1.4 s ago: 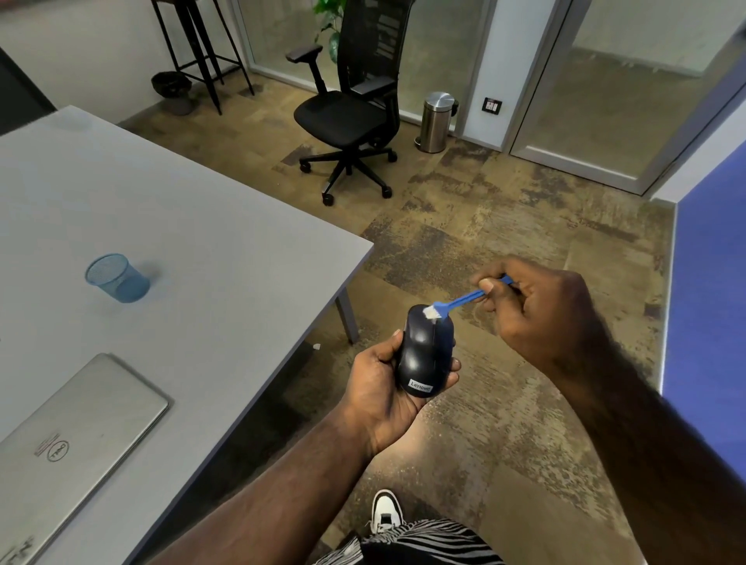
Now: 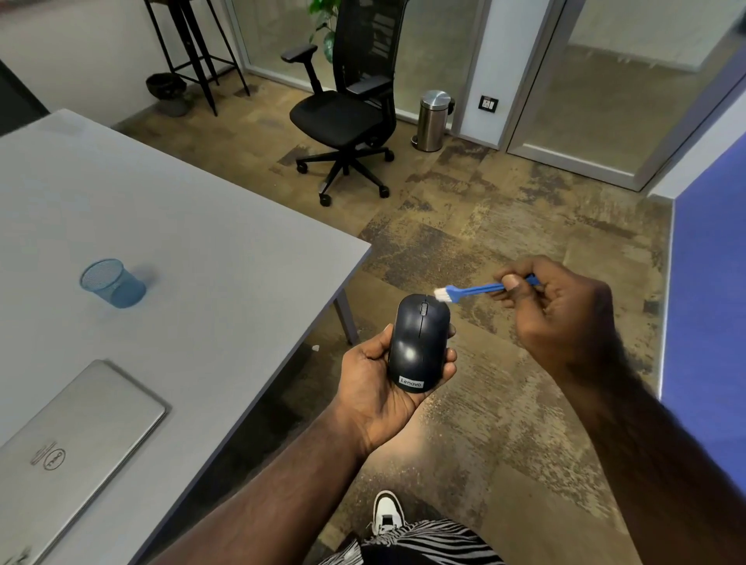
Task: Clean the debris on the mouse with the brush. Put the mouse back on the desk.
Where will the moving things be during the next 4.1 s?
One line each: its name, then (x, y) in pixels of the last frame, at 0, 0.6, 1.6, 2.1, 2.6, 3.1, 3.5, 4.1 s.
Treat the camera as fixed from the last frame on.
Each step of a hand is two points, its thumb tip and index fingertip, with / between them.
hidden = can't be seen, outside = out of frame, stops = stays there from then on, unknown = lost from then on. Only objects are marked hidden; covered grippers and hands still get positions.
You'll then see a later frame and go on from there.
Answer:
black Lenovo mouse: (418, 343) (426, 347) (406, 337) (410, 338) (416, 341) (423, 357) (399, 343) (306, 335)
small blue brush: (483, 289) (477, 286) (462, 350) (480, 311) (477, 304) (452, 323) (482, 311) (374, 286)
left hand: (396, 329)/(439, 328) (404, 332)/(439, 332) (387, 326)/(429, 325) (393, 325)/(435, 325) (395, 327)/(437, 328) (406, 341)/(431, 329) (379, 329)/(412, 325) (308, 330)/(319, 320)
right hand: (514, 275)/(497, 270) (506, 267)/(491, 265) (493, 334)/(478, 331) (516, 298)/(501, 293) (510, 287)/(496, 282) (477, 306)/(463, 303) (510, 298)/(496, 293) (392, 299)/(379, 302)

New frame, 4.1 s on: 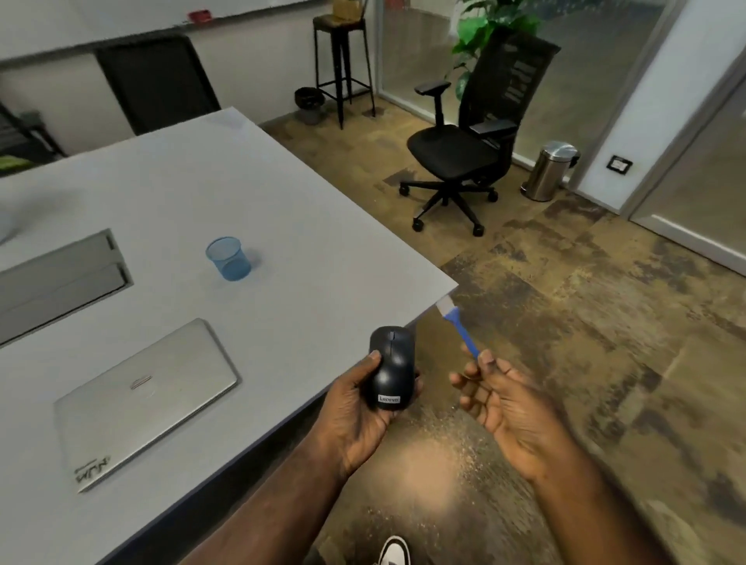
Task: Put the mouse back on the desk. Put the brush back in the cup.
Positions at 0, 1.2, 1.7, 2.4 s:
black Lenovo mouse: (390, 367) (270, 307) (274, 312) (273, 313)
small blue brush: (465, 337) (286, 294) (290, 301) (281, 277)
left hand: (389, 360)/(399, 353) (271, 314)/(270, 319) (276, 320)/(275, 325) (223, 328)/(222, 317)
right hand: (480, 356)/(466, 354) (294, 302)/(292, 306) (298, 307)/(298, 311) (290, 278)/(289, 277)

